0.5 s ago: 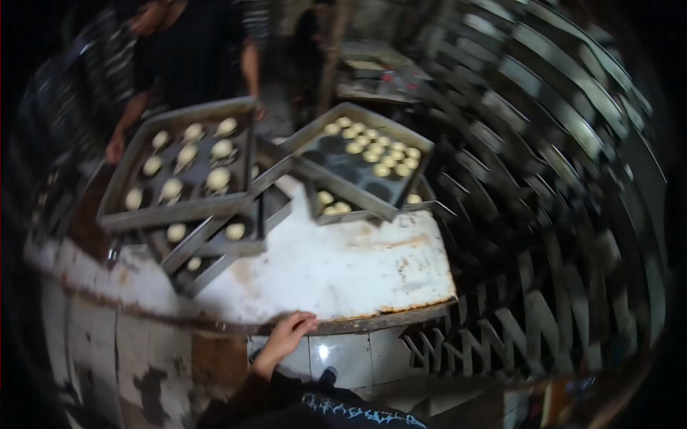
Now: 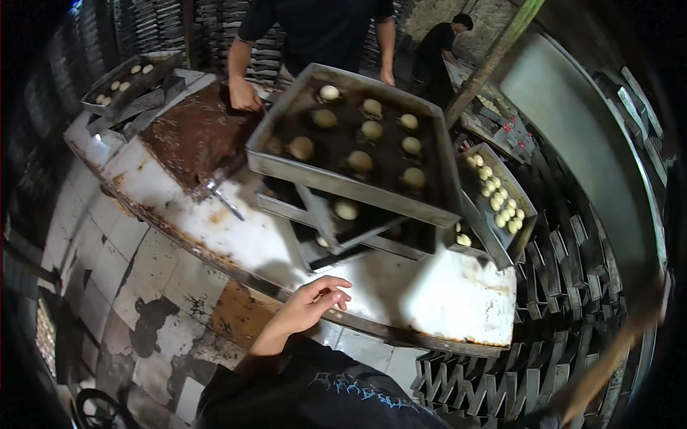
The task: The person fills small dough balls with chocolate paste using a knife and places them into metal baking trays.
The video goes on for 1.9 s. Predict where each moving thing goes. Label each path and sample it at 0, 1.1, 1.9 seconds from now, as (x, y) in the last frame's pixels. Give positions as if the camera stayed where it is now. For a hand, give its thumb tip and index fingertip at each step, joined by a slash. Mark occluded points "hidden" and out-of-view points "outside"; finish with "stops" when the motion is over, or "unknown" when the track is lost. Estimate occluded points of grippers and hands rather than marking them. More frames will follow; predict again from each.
empty metal baking tray: hidden (402, 115) (408, 135)
left hand: (341, 295)/(350, 286) (380, 222)/(372, 195) (361, 195)/(349, 200)

